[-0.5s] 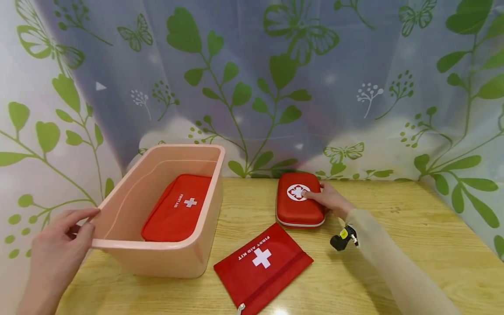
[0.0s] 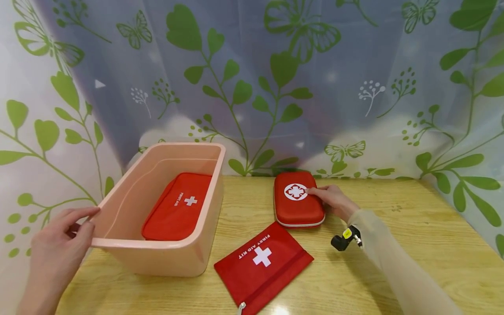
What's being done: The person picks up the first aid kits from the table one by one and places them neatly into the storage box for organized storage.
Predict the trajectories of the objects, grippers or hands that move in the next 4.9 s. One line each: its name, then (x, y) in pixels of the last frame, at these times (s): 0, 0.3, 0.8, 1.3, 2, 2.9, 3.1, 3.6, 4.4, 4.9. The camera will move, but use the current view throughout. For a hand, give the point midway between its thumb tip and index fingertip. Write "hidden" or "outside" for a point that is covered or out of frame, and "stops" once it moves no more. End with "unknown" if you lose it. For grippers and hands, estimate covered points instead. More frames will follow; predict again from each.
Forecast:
red hard-shell first aid case with round emblem: (298, 198) (298, 198) (297, 198) (298, 199) (300, 197) (301, 189) (301, 189) (300, 187) (299, 182) (296, 178)
right hand: (304, 191) (306, 188) (308, 184) (309, 185) (313, 184) (316, 175) (316, 174) (315, 173) (315, 168) (312, 164)

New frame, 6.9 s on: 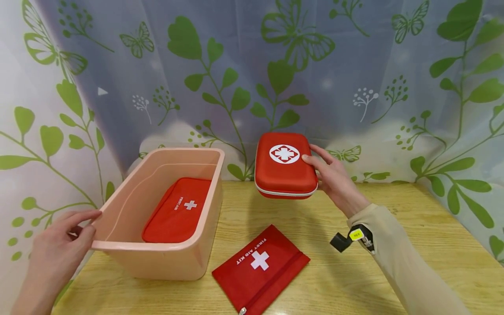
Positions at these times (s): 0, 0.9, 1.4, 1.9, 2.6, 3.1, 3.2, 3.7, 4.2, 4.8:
red hard-shell first aid case with round emblem: (285, 163) (275, 155) (270, 153) (259, 150) (251, 150) (243, 151) (242, 151) (232, 154) (223, 157) (213, 159)
right hand: (304, 150) (295, 142) (290, 140) (281, 138) (273, 139) (266, 139) (264, 139) (256, 142) (246, 144) (237, 145)

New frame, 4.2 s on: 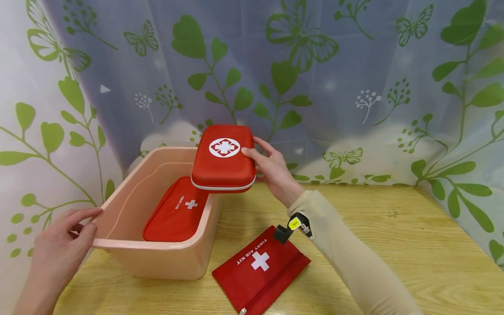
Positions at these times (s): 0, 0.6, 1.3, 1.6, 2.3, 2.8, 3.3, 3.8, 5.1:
red hard-shell first aid case with round emblem: (224, 157) (215, 158) (205, 159) (200, 159) (193, 162) (188, 164) (179, 168) (172, 181) (179, 194)
right hand: (248, 144) (239, 144) (230, 146) (227, 146) (220, 148) (214, 148) (201, 149) (185, 157) (197, 180)

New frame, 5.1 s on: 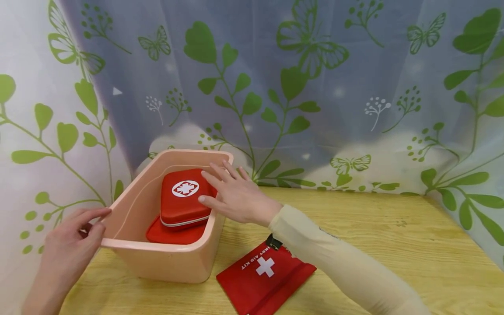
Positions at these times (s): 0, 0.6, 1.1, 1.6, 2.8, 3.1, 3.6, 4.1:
flat red first aid kit zipper pouch: (266, 275) (266, 275) (266, 275) (266, 275) (266, 275) (266, 274) (268, 275) (275, 266)
right hand: (205, 183) (225, 189) (237, 196) unknown

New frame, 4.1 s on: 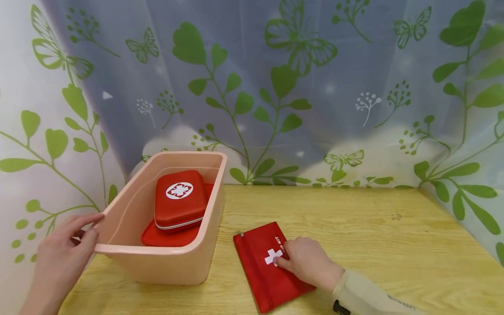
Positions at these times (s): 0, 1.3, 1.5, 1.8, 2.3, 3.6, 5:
flat red first aid kit zipper pouch: (272, 264) (277, 269) (277, 270) (277, 267) (277, 253) (284, 210) (273, 189)
right hand: (282, 256) (280, 247) (281, 247) (282, 241) (285, 230) (296, 194) (289, 173)

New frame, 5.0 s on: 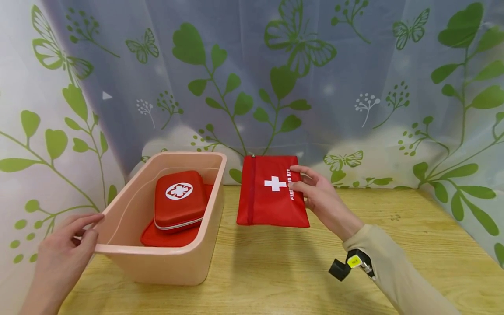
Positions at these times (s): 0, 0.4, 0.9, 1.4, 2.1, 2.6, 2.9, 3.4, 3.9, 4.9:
flat red first aid kit zipper pouch: (272, 189) (267, 180) (260, 173) (251, 166) (234, 162) (222, 162) (216, 162) (203, 164) (198, 166) (184, 175)
right hand: (288, 174) (285, 167) (279, 160) (273, 154) (257, 150) (247, 150) (241, 151) (230, 151) (224, 153) (208, 156)

